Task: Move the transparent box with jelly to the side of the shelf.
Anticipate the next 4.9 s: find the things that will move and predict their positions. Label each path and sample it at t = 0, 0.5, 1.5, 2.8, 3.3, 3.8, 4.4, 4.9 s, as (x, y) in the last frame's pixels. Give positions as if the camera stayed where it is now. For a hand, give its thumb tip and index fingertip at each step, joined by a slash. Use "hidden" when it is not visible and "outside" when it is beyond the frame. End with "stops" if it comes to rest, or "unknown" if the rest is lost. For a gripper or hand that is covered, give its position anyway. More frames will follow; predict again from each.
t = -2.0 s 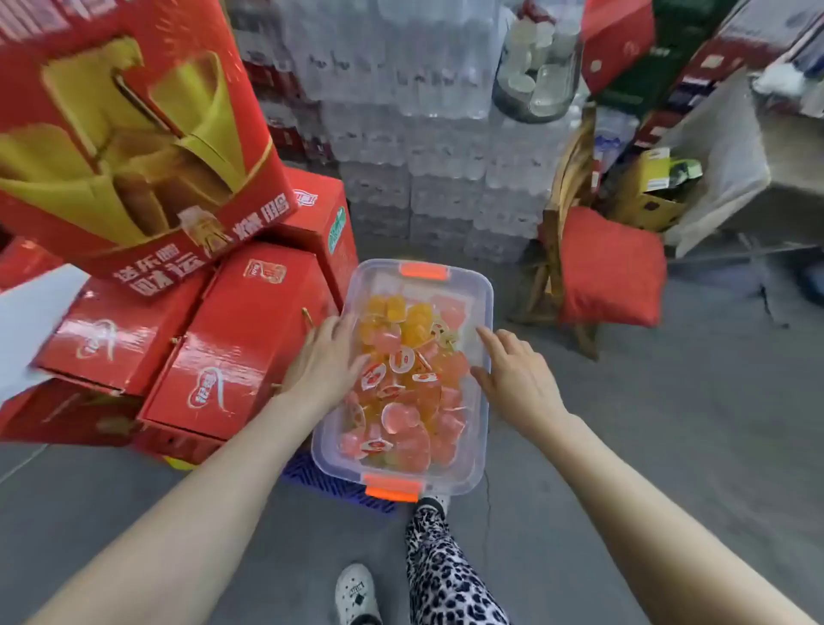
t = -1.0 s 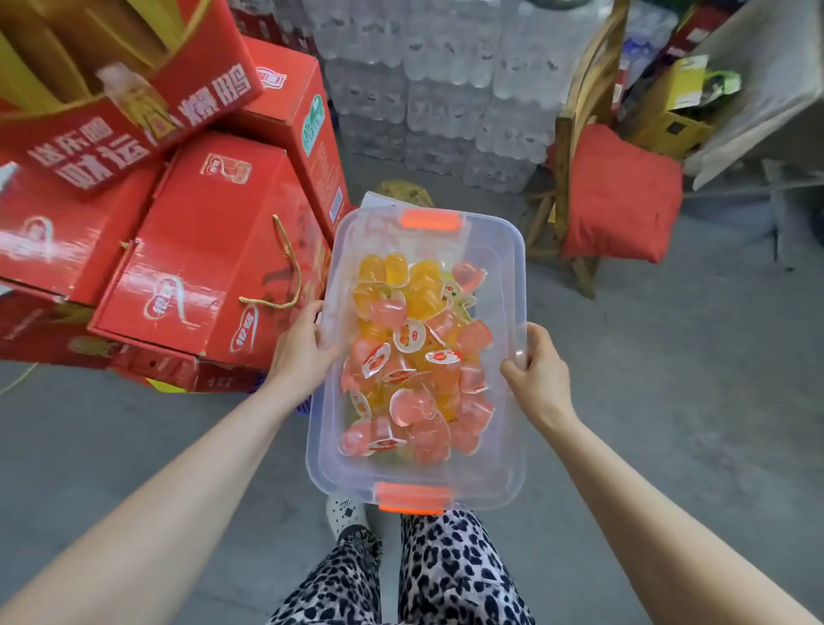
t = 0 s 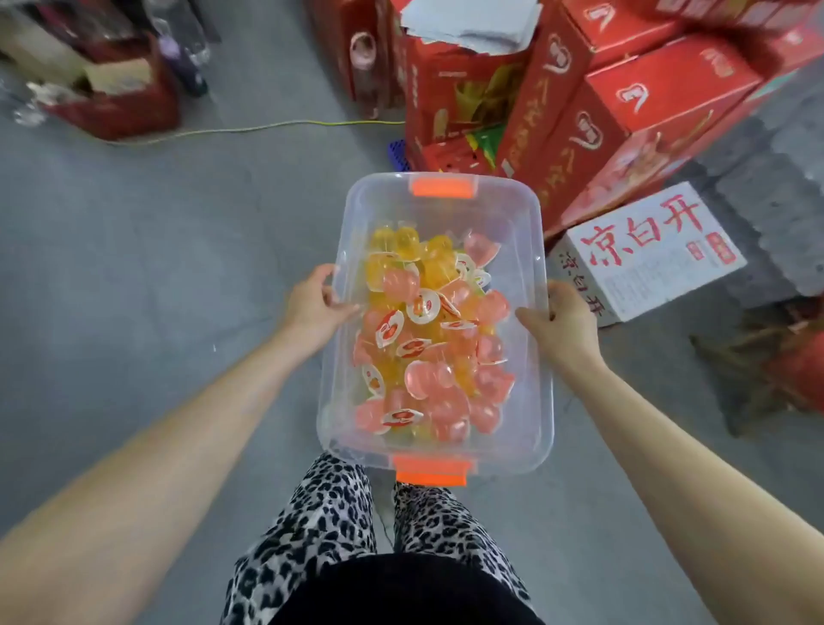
transparent jelly box with orange latches: (438, 325) (104, 312) outside outside outside outside outside outside
left hand: (361, 301)/(338, 266) outside outside outside outside outside outside outside
right hand: (520, 310)/(534, 294) (148, 259)/(167, 233) outside outside outside outside outside outside

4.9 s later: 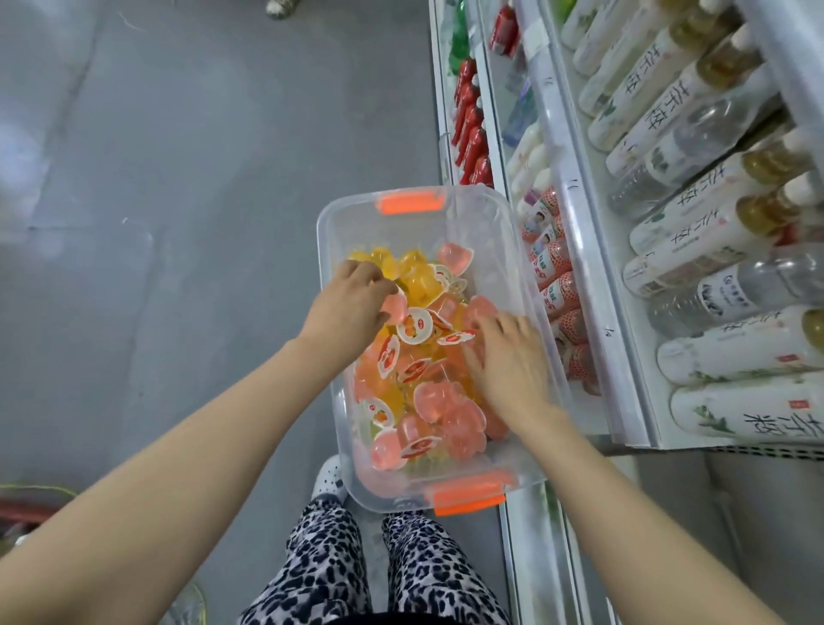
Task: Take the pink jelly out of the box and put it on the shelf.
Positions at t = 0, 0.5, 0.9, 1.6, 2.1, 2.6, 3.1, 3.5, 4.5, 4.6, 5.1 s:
pink jelly cup: hidden (466, 346) (566, 388) outside outside outside outside stops
pink jelly cup: hidden (396, 305) (434, 321) outside outside outside outside outside outside stops
left hand: (389, 306)/(396, 281) (381, 310)/(389, 283) (438, 347)/(439, 305) outside outside outside outside outside (607, 456)/(665, 415) (518, 407)/(555, 364) (379, 357)/(392, 335)
right hand: (468, 342)/(476, 325) (451, 353)/(475, 336) (539, 388)/(576, 375) outside outside outside outside outside outside (631, 569)/(680, 528) (447, 408)/(424, 379)

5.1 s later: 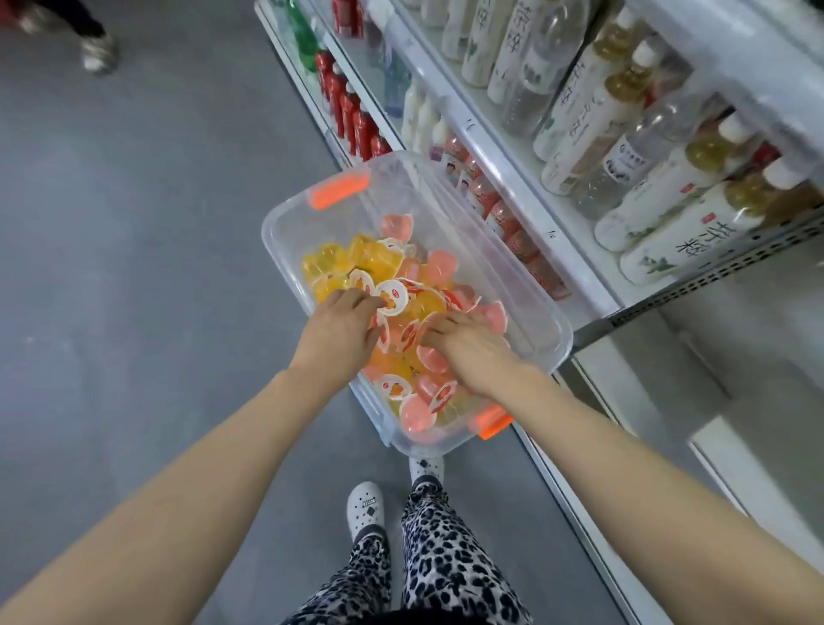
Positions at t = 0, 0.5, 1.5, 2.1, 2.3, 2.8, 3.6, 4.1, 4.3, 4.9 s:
pink jelly cup: hidden (477, 312) (528, 318) outside outside outside outside outside stops
pink jelly cup: hidden hidden (455, 293) (650, 354) (781, 363) outside outside outside outside outside
left hand: (375, 333)/(378, 309) (411, 285)/(412, 252) (469, 321)/(463, 273) (669, 415)/(667, 356) (815, 435)/(813, 357) outside outside outside outside (756, 333)/(778, 270)
right hand: (452, 350)/(422, 337) (466, 328)/(470, 284) (505, 328)/(524, 304) (788, 397)/outside outside outside outside outside outside outside

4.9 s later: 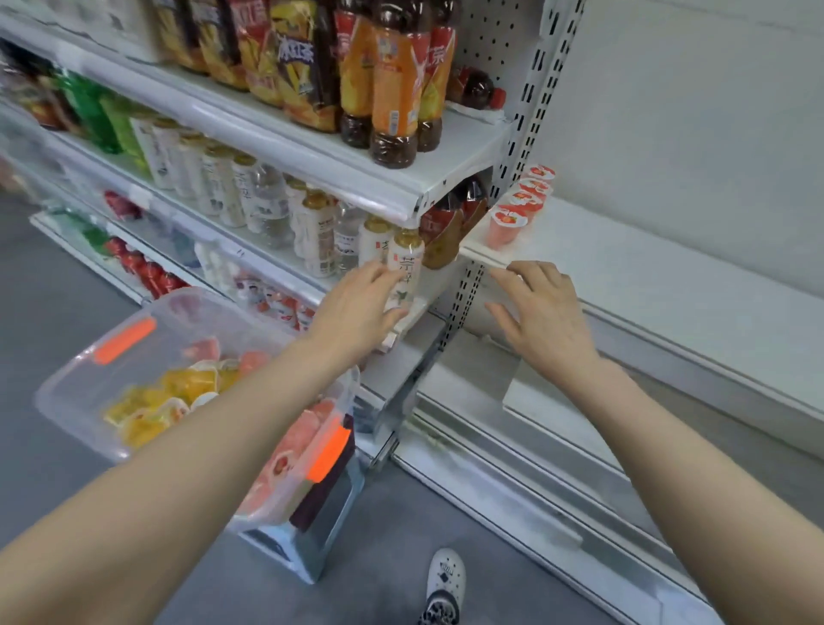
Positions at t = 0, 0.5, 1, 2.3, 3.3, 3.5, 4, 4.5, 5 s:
pink jelly cup: hidden hidden hidden (353, 377) (640, 233) (630, 211) (583, 195) (575, 186) (574, 186)
pink jelly cup: hidden hidden hidden (259, 399) (556, 255) (583, 233) (586, 218) (576, 203) (572, 206)
left hand: (406, 309)/(401, 271) (198, 436)/(189, 413) (187, 448)/(188, 425) (273, 418)/(255, 393) (580, 275)/(559, 235) (605, 246)/(588, 216) (599, 229)/(579, 199) (594, 213)/(563, 184) (586, 217)/(556, 187)
right hand: (496, 301)/(499, 275) (308, 423)/(307, 398) (299, 392)/(277, 370) (333, 388)/(350, 359) (627, 232)/(642, 220) (619, 211)/(627, 203) (576, 198)/(578, 192) (575, 195)/(571, 183) (582, 197)/(576, 180)

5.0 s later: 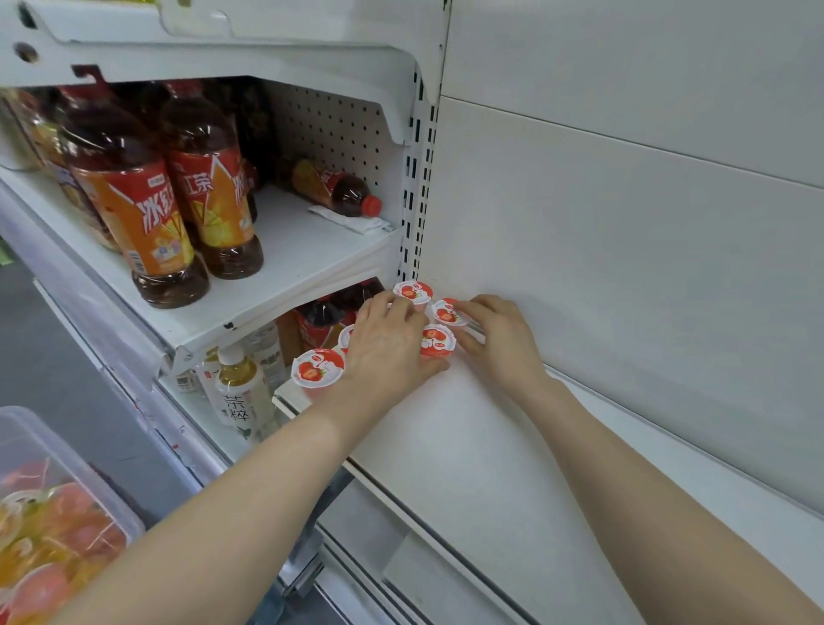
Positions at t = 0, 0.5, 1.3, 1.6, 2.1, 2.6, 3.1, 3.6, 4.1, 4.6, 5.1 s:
pink jelly cup: hidden hidden hidden hidden outside (68, 555) (45, 561) (61, 584) (340, 477) (402, 387) (401, 364)
pink jelly cup: hidden hidden hidden hidden hidden hidden (24, 580) outside (162, 503) (295, 431) (353, 415)
left hand: (448, 362)/(419, 318) (401, 364)/(395, 322) outside outside outside (8, 604)/(59, 555) outside/(6, 562) outside (170, 548)/(180, 478) (300, 454)/(301, 385) (356, 439)/(355, 389)
right hand: (454, 330)/(452, 307) (463, 350)/(463, 317) outside/(91, 577) outside outside/(2, 615) (55, 583)/(56, 527) (8, 589)/(35, 539) (4, 620)/(39, 578) (298, 489)/(327, 464) (383, 403)/(398, 386) (392, 387)/(406, 373)

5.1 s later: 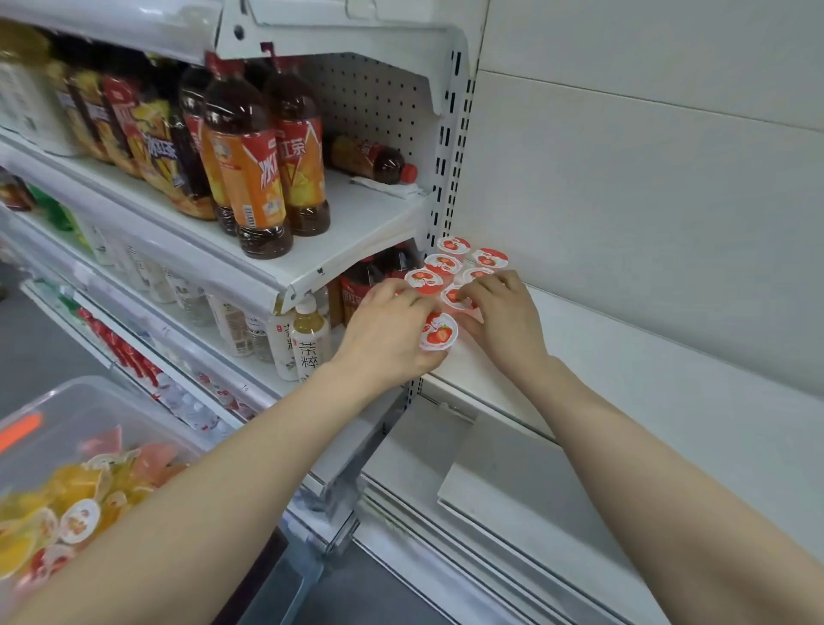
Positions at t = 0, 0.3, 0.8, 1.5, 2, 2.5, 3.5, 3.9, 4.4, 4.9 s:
pink jelly cup: hidden hidden hidden hidden hidden (149, 573) (158, 491) (328, 446) (563, 354) (541, 296)
pink jelly cup: hidden hidden hidden hidden hidden hidden (71, 505) (234, 449) (473, 355) (506, 313)
left hand: (446, 346)/(436, 313) (458, 340)/(441, 311) (451, 344)/(440, 296) (133, 450)/(140, 417) (1, 563)/(16, 539) outside/(20, 539) (86, 533)/(86, 487) (241, 486)/(246, 415) (485, 378)/(471, 326) (515, 323)/(500, 288)
right hand: (456, 316)/(466, 305) (460, 309)/(466, 303) (481, 317)/(476, 295) (252, 456)/(259, 417) (120, 582)/(140, 557) (139, 578)/(155, 541) (142, 510)/(163, 486) (307, 464)/(338, 443) (547, 353)/(570, 345) (528, 302)/(540, 289)

